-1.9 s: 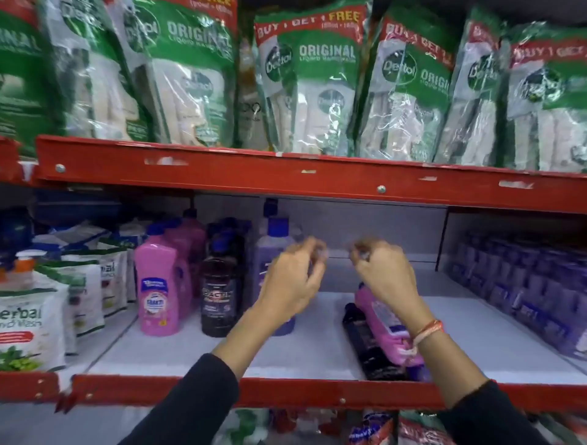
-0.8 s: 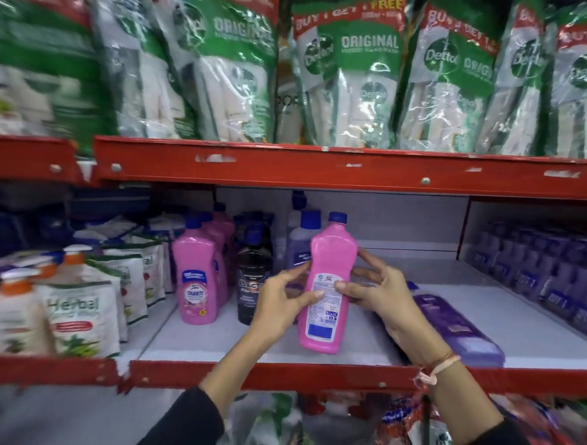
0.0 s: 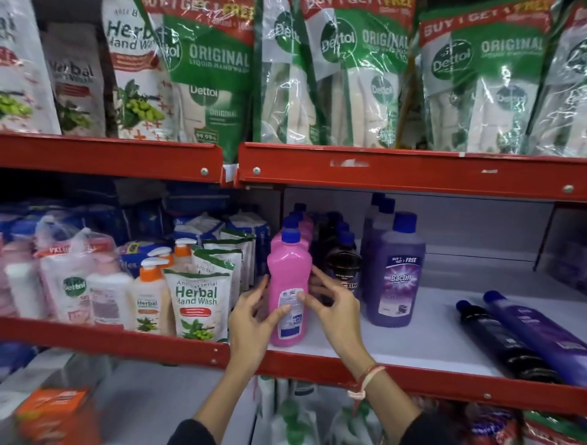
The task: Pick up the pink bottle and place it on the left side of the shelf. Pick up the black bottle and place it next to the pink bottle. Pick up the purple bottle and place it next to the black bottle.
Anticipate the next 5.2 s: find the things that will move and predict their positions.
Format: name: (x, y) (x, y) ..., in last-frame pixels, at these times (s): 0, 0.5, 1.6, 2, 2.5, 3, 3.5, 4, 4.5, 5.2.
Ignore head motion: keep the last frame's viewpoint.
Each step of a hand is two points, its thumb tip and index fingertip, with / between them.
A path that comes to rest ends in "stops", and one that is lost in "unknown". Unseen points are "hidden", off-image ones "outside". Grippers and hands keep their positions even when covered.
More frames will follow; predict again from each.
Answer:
black bottle with blue cap: (504, 343) (504, 343) (504, 343) (515, 344) (478, 315) (366, 300) (354, 301) (343, 296) stops
purple bottle with blue cap: (543, 338) (543, 338) (543, 338) (543, 338) (543, 338) (543, 338) (543, 338) (543, 338) (543, 338) (571, 350)
left hand: (288, 305)/(270, 276) (290, 318)/(264, 274) (428, 312)/(419, 294) (525, 336)/(474, 331) (472, 328)/(442, 288) (358, 320)/(337, 272) (339, 309)/(337, 308) (348, 331)/(318, 284) (340, 332)/(318, 282) (471, 312)/(465, 306)
right hand: (299, 296)/(311, 263) (283, 298)/(287, 284) (473, 311)/(464, 297) (511, 324)/(502, 329) (474, 307)/(474, 269) (366, 305)/(375, 261) (358, 293)/(359, 274) (350, 300)/(346, 289) (347, 313)/(352, 287) (514, 313)/(510, 309)

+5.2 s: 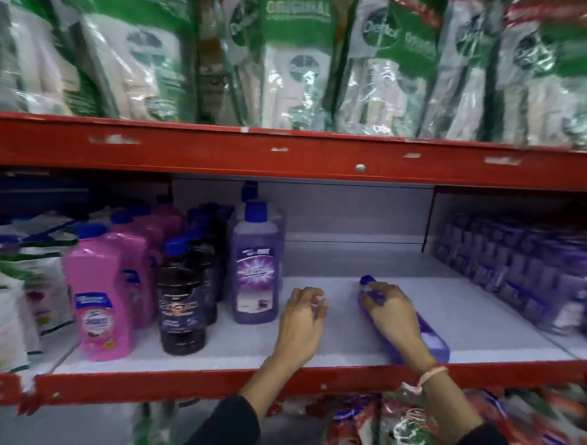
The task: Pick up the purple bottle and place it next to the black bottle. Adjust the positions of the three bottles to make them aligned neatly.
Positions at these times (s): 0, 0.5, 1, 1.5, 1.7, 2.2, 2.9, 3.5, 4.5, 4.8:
pink bottle with blue cap: (99, 295) (99, 295) (99, 295) (99, 295) (99, 295) (99, 295) (99, 295) (100, 294) (81, 306) (81, 306)
purple bottle with blue cap: (408, 328) (398, 321) (318, 282) (260, 288) (256, 292) (255, 292) (257, 282) stops
left hand: (323, 300)/(323, 295) (375, 297)/(364, 312) (302, 279)/(293, 252) (235, 296)/(233, 275) (226, 301)/(233, 291) (251, 311)/(234, 270) (246, 311)/(226, 269) (52, 304)/(56, 264) (55, 354)/(24, 310) (154, 316)/(135, 275)
right hand: (365, 297)/(366, 293) (391, 301)/(398, 302) (322, 281)/(339, 245) (265, 299)/(287, 263) (264, 297)/(281, 264) (257, 314)/(263, 283) (262, 304)/(284, 265) (90, 306)/(118, 262) (123, 321)/(132, 282) (176, 305)/(201, 261)

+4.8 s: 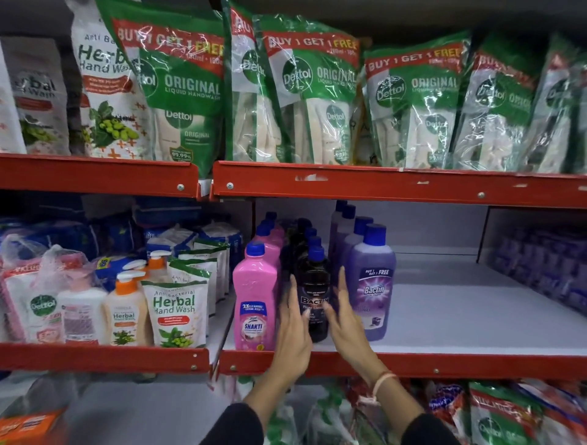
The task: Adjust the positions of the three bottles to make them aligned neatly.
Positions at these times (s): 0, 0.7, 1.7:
left hand: (310, 307)/(294, 275) (314, 320)/(301, 284) (365, 311)/(361, 269)
right hand: (321, 300)/(340, 266) (322, 317)/(334, 278) (383, 302)/(401, 269)

